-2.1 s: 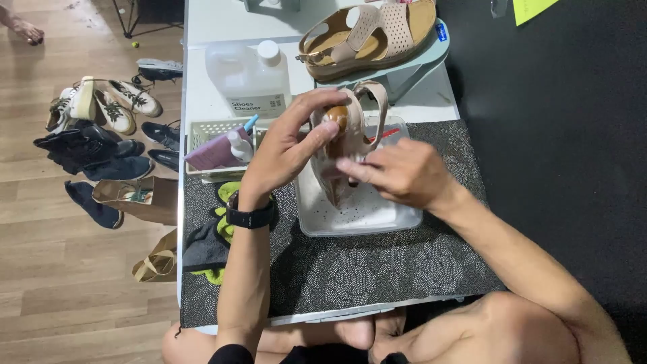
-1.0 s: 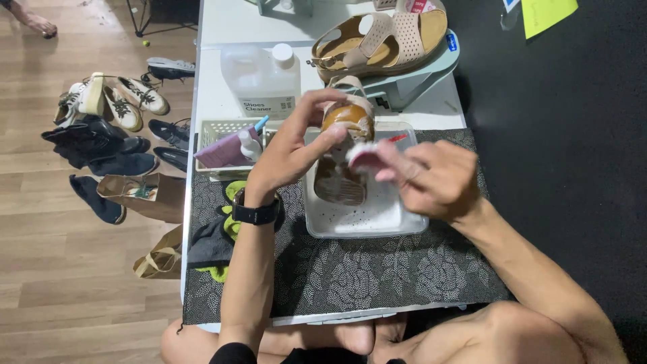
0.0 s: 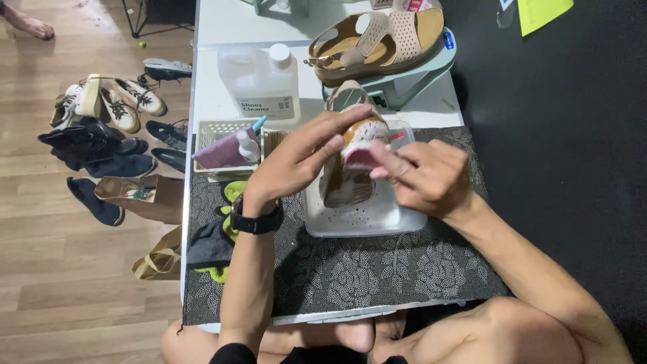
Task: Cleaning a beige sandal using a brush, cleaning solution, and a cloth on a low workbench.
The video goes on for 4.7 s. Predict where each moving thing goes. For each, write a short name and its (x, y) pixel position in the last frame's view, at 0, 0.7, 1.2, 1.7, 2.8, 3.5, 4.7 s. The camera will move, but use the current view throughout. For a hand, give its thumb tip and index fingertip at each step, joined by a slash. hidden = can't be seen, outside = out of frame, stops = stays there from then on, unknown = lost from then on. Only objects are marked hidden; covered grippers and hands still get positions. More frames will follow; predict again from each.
beige sandal: (352, 150) (355, 152) (353, 147) (353, 135) (354, 147) (355, 151) (354, 153)
pink scrub brush: (364, 157) (345, 179) (350, 173) (350, 220) (354, 164) (371, 152) (374, 151)
left hand: (343, 139)/(368, 110) (342, 136)/(366, 106) (342, 128)/(365, 96) (358, 151)/(358, 95) (339, 133)/(356, 98) (344, 162)/(361, 106) (351, 169)/(363, 113)
right hand: (376, 170)/(371, 142) (360, 186)/(347, 167) (369, 184)/(353, 168) (363, 219)/(369, 222) (373, 168)/(360, 149) (384, 164)/(379, 138) (392, 154)/(385, 141)

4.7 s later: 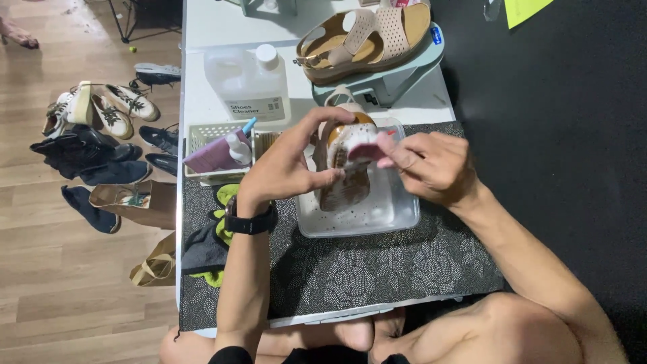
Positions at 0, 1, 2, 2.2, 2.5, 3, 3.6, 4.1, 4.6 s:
pink scrub brush: (366, 152) (350, 167) (375, 149) (363, 164) (376, 152) (377, 155) (351, 175) (353, 184) (345, 195)
left hand: (343, 169)/(355, 113) (349, 180)/(366, 120) (356, 175)/(357, 122) (353, 166)/(352, 114) (358, 173)/(363, 124) (359, 174)/(361, 120) (330, 168)/(340, 99) (337, 164)/(353, 106) (339, 153)/(347, 97)
right hand: (384, 154)/(376, 141) (367, 175)/(358, 155) (386, 160)/(382, 131) (376, 175)/(370, 149) (388, 167)/(384, 135) (388, 164)/(384, 139) (366, 181)/(354, 161) (369, 186)/(356, 168) (364, 196)/(348, 183)

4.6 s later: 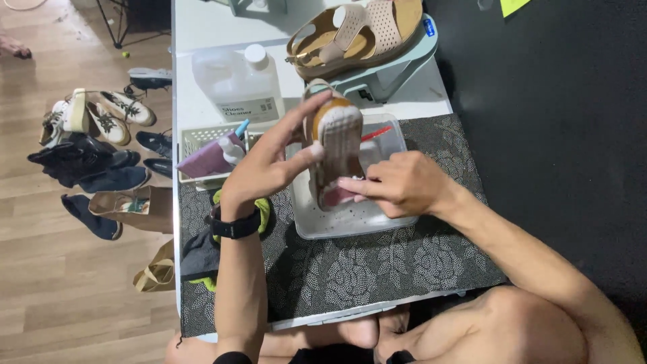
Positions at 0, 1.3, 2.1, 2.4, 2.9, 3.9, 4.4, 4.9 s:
beige sandal: (336, 147) (348, 149) (344, 152) (343, 149) (337, 149) (346, 153) (344, 148) (341, 150)
pink scrub brush: (340, 194) (348, 155) (366, 145) (353, 167) (355, 172) (353, 150) (343, 170) (346, 167)
left hand: (328, 152)/(332, 95) (330, 133)/(346, 100) (325, 127)/(342, 99) (332, 130)/(340, 94) (323, 134)/(335, 98) (336, 163)/(345, 102) (327, 158)/(337, 99) (323, 151)/(338, 103)
right hand: (359, 194)/(342, 181) (366, 160)/(357, 138) (381, 152)/(378, 135) (367, 167)/(356, 152) (370, 170)/(360, 160) (372, 151)/(360, 135) (367, 166)/(348, 159) (366, 165)/(352, 154)

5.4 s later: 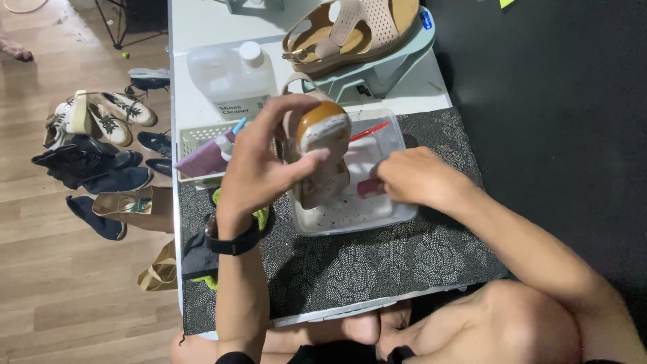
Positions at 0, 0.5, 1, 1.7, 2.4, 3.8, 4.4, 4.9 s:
beige sandal: (319, 147) (330, 151) (328, 153) (329, 155) (322, 136) (331, 143) (328, 142) (321, 139)
pink scrub brush: (371, 187) (365, 167) (387, 173) (374, 175) (349, 207) (337, 170) (345, 189) (349, 203)
left hand: (334, 154)/(320, 99) (339, 155)/(335, 99) (333, 157)/(329, 105) (337, 165)/(327, 113) (335, 147)/(325, 96) (336, 140)/(325, 102) (327, 133)/(325, 93) (341, 140)/(323, 96)
right hand: (391, 186)/(393, 185) (387, 172)/(388, 171) (401, 181)/(388, 163) (394, 177)/(380, 158) (338, 221)/(353, 197) (355, 166)/(362, 168) (359, 182)/(370, 182) (368, 196)/(366, 191)

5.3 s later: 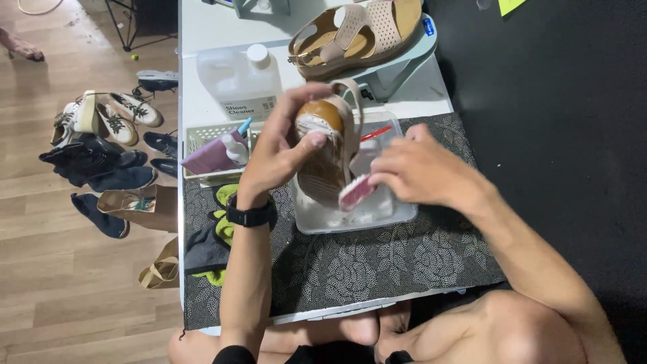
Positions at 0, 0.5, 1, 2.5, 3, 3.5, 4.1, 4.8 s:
beige sandal: (327, 144) (344, 151) (343, 149) (341, 149) (343, 146) (345, 145) (344, 133) (341, 126)
pink scrub brush: (357, 191) (352, 173) (350, 171) (339, 186) (339, 201) (343, 206) (350, 205) (353, 201)
left hand: (330, 135)/(327, 87) (325, 130)/(342, 105) (320, 118)/(347, 95) (342, 154)/(337, 92) (343, 163)/(330, 90) (342, 167)/(322, 104) (347, 162)/(318, 101) (343, 150)/(314, 90)
right hand: (371, 180)/(379, 183) (367, 165)/(378, 164) (364, 163)/(378, 163) (356, 180)/(371, 178) (357, 193)/(370, 194) (360, 198)/(373, 197) (366, 200)/(375, 198) (370, 196)/(382, 197)

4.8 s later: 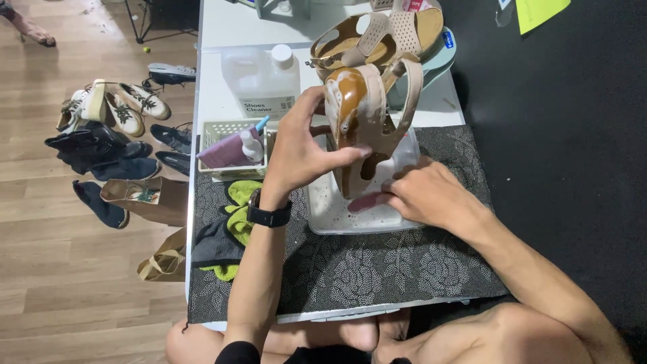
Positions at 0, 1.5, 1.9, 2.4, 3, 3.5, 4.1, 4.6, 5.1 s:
beige sandal: (364, 126) (382, 145) (366, 131) (357, 129) (355, 122) (354, 125) (359, 123) (364, 142) (361, 145)
pink scrub brush: (366, 202) (378, 191) (381, 190) (404, 182) (363, 198) (367, 200) (359, 198) (378, 151) (357, 160)
left hand: (364, 151)/(340, 89) (377, 180)/(367, 107) (364, 159)/(344, 89) (358, 140)/(327, 65) (359, 140)/(324, 67) (357, 141)/(325, 64) (364, 146)/(333, 68) (360, 155)/(348, 82) (331, 165)/(354, 89)
right hand: (384, 198)/(395, 200) (402, 188)/(399, 182) (406, 190)/(408, 190) (433, 181)/(427, 175) (397, 195)/(389, 190) (404, 197)/(391, 191) (392, 190)/(384, 187) (400, 160)/(406, 162) (376, 165)/(383, 166)

